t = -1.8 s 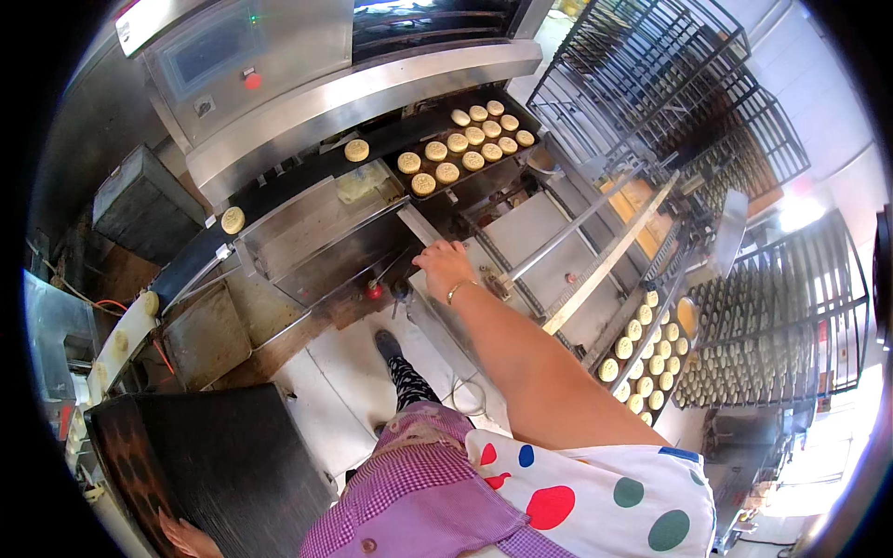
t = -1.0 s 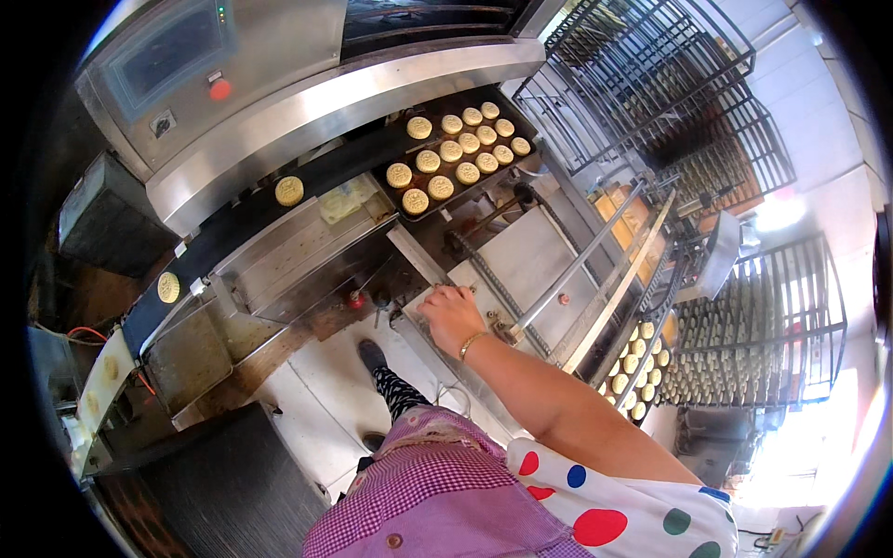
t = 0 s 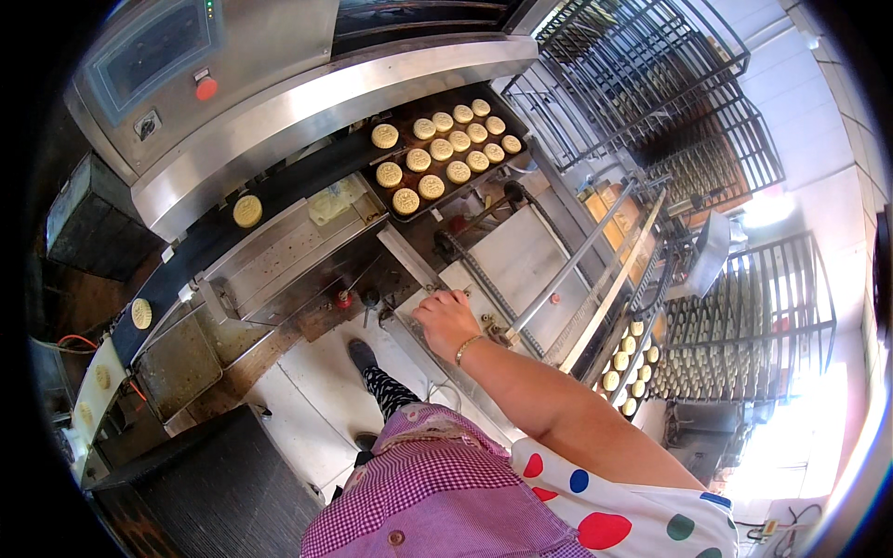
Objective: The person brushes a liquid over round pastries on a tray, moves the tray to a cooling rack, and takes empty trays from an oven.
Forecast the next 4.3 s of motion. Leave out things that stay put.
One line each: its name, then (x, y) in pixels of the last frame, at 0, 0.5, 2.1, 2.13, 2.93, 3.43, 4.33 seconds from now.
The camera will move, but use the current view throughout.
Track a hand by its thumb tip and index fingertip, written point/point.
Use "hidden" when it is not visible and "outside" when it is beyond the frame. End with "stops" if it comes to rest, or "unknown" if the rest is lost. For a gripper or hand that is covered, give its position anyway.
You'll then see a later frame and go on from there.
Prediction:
empty dark baking tray: (128, 523) (128, 523) (228, 557) outside (426, 200) outside outside
left hand: outside outside outside outside (311, 394)/(256, 279) (411, 10)/outside (248, 329)/(237, 302)
right hand: (430, 325)/(420, 318) (429, 326)/(419, 317) (259, 542)/(254, 544) (265, 541)/(261, 544) (548, 267)/(592, 216) (563, 44)/(590, 51) (361, 38)/(354, 33)

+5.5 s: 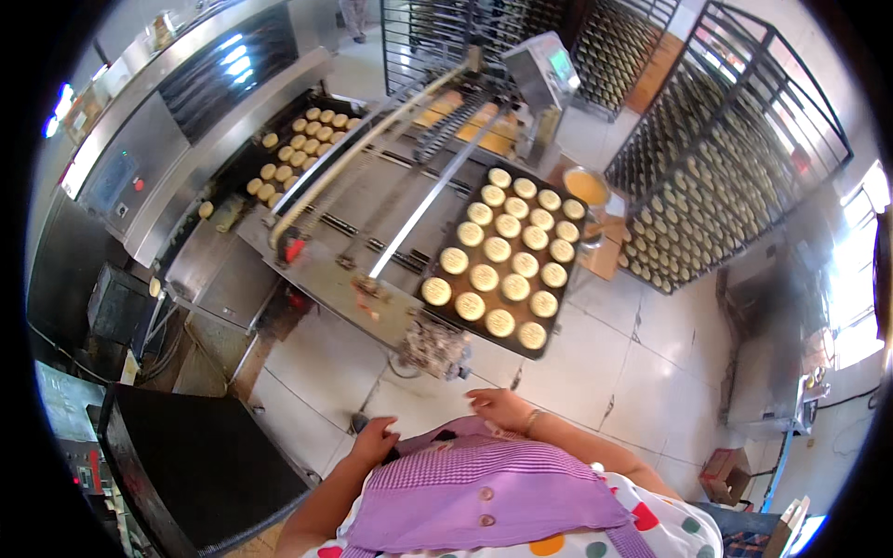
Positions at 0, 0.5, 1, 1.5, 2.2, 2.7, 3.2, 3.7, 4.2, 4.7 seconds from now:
baking tray of round pastries: (505, 258) (505, 258) (505, 258) (508, 251) (508, 267) (509, 270) (508, 273) (510, 280) stops
wooden pastry brush: (597, 229) (597, 229) (597, 229) (591, 238) (583, 222) (593, 182) (596, 196) (535, 205) (517, 176) (484, 221)
left hand: (398, 438)/(394, 421) (488, 401)/(490, 385) (571, 327)/(568, 317) (554, 310)/(555, 313) (558, 329)/(554, 331) (558, 334)/(556, 334) (560, 330)/(558, 332) (580, 336)/(578, 338) (574, 376)/(570, 378) (569, 384)/(566, 387)
right hand: (477, 410)/(469, 397) (585, 352)/(578, 341) (608, 265)/(604, 255) (607, 236)/(610, 226) (579, 231)/(573, 226) (593, 188)/(594, 182) (593, 204)/(590, 192) (534, 213)/(522, 205) (512, 188)/(508, 184) (482, 232)/(475, 226)

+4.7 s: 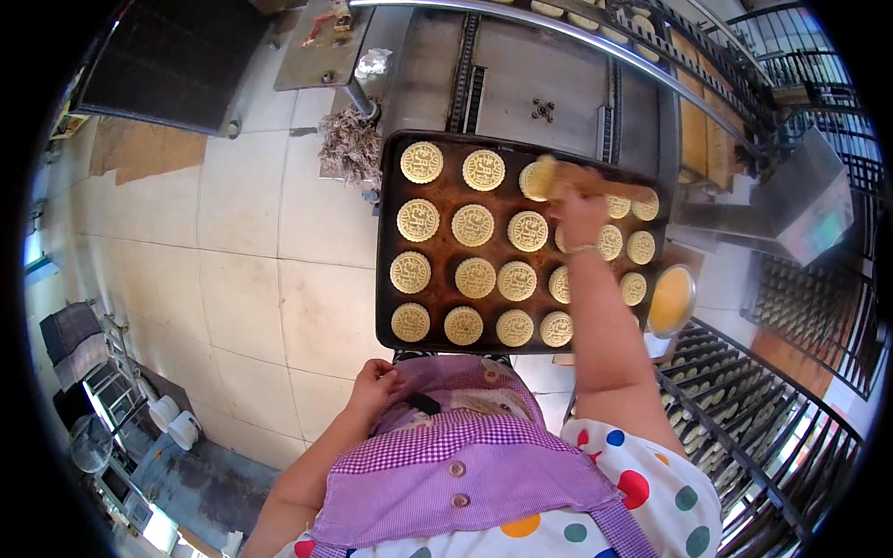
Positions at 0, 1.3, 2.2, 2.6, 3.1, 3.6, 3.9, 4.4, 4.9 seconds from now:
wooden pastry brush: (589, 183) (671, 253) (680, 323) (679, 326) (685, 352) (602, 293) (577, 292) (652, 298) (557, 338)
left hand: (395, 372)/(392, 368) (412, 380)/(407, 374) (474, 388)/(468, 376) (475, 386)/(469, 373) (446, 389)/(440, 377) (399, 391)/(390, 379) (384, 390)/(376, 378) (370, 387)/(363, 375) (384, 380)/(374, 367)
right hand: (570, 184)/(575, 171) (660, 251)/(661, 253) (666, 325)/(673, 323) (667, 318)/(677, 314) (668, 344)/(679, 332) (578, 291)/(591, 276) (552, 288)/(567, 273) (637, 290)/(639, 289) (538, 334)/(551, 320)

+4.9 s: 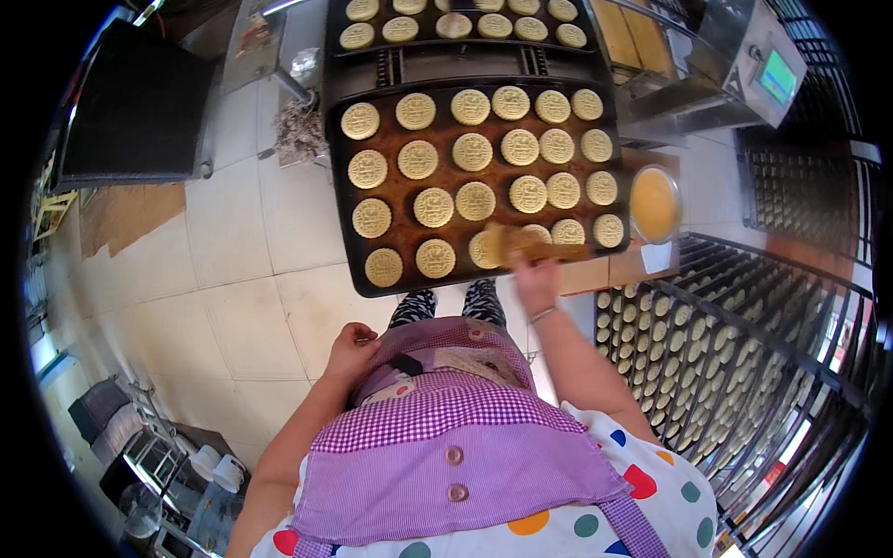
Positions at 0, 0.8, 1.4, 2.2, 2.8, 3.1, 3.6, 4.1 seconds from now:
wooden pastry brush: (530, 248) (646, 233) (366, 251) (410, 168) (560, 139) (595, 205) (622, 92) (622, 256)
left hand: (378, 343)/(368, 333) (382, 352)/(371, 343) (374, 369)/(364, 364) (377, 353)/(366, 347) (410, 340)/(397, 331) (431, 336)/(417, 327) (447, 331)/(431, 321) (407, 339)/(395, 327)
right hand: (514, 253)/(525, 238) (631, 236)/(636, 229) (365, 271)/(367, 257) (407, 174)/(418, 166) (555, 149)/(562, 154) (587, 217)/(583, 203) (612, 98)/(616, 100) (606, 258)/(612, 244)

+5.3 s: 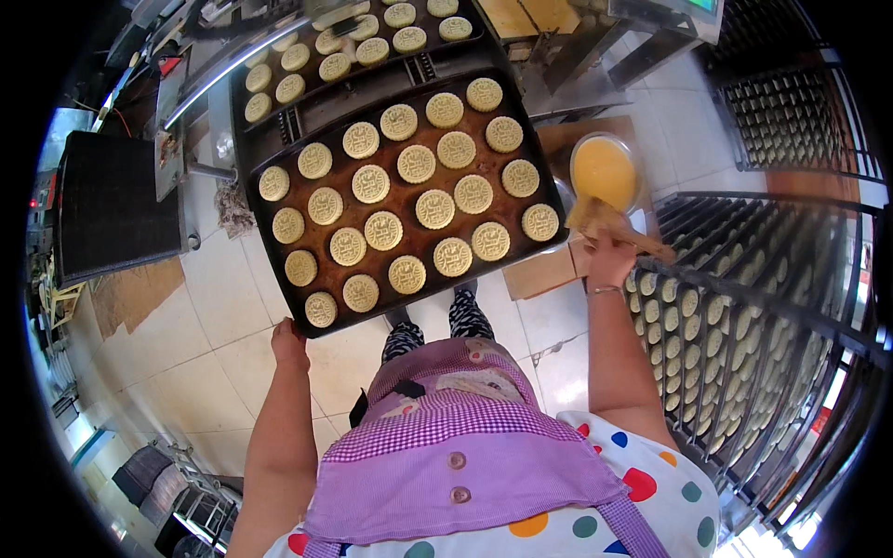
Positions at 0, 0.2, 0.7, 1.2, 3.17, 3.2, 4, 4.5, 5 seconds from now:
baking tray of round pastries: (405, 198) (401, 198) (400, 199) (453, 279) hidden hidden hidden hidden hidden
wooden pastry brush: (614, 229) (587, 232) hidden hidden hidden hidden (551, 230) (559, 220) (576, 206)
left hand: (288, 320)/(292, 317) (280, 304)/(291, 304) (270, 292)/(293, 287) (241, 335)/(273, 317) (717, 297)/(721, 249) (665, 287)/(668, 246) (389, 269)/(382, 258) (406, 274)/(399, 263) (399, 262)/(392, 252)
right hand: (604, 224)/(612, 215) (605, 230)/(590, 229) (574, 183)/(564, 189) (625, 380)/(599, 373) (773, 509)/(773, 500) (773, 484)/(771, 474) (571, 261)/(597, 249) (566, 225)/(570, 223) (565, 208)/(566, 197)

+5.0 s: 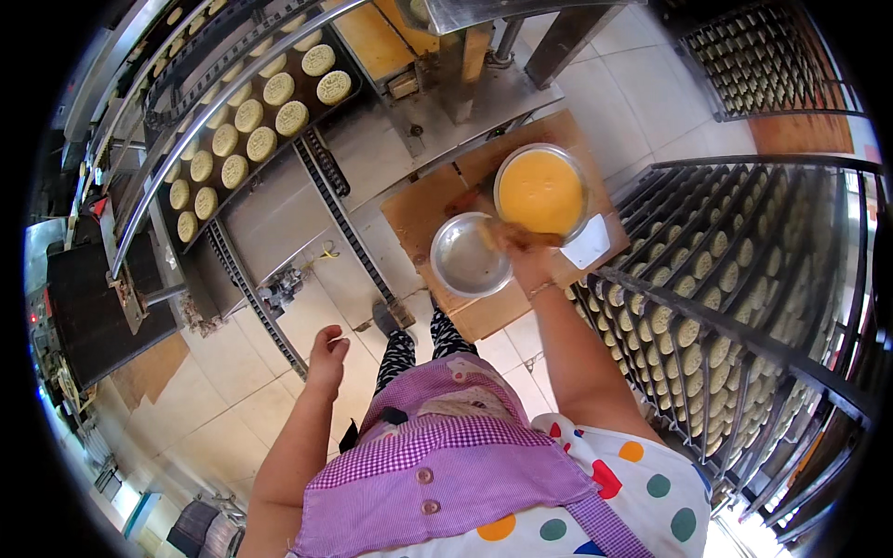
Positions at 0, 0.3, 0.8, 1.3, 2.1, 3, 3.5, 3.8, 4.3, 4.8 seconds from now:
baking tray of round pastries: (248, 128) (248, 128) (302, 219) (324, 278) (340, 274) stops
wooden pastry brush: (519, 236) (600, 200) (564, 217) (490, 223) (284, 215) (281, 287) (330, 254) (455, 167) (574, 189) (587, 211)
left hand: (346, 340)/(340, 330) (308, 309)/(302, 303) (295, 330)/(296, 325) (349, 377)/(345, 375) (327, 422)/(328, 419) (325, 421)/(323, 416) (329, 415)/(327, 410) (347, 415)/(344, 411) (386, 409)/(378, 400) (387, 405)/(377, 393)
right hand: (507, 241)/(507, 227) (585, 200)/(596, 211) (556, 222)/(574, 201) (472, 239)/(492, 200) (273, 233)/(274, 208) (274, 299)/(276, 275) (318, 271)/(323, 246) (440, 178)/(455, 154) (553, 189)/(562, 178) (569, 210)/(582, 201)

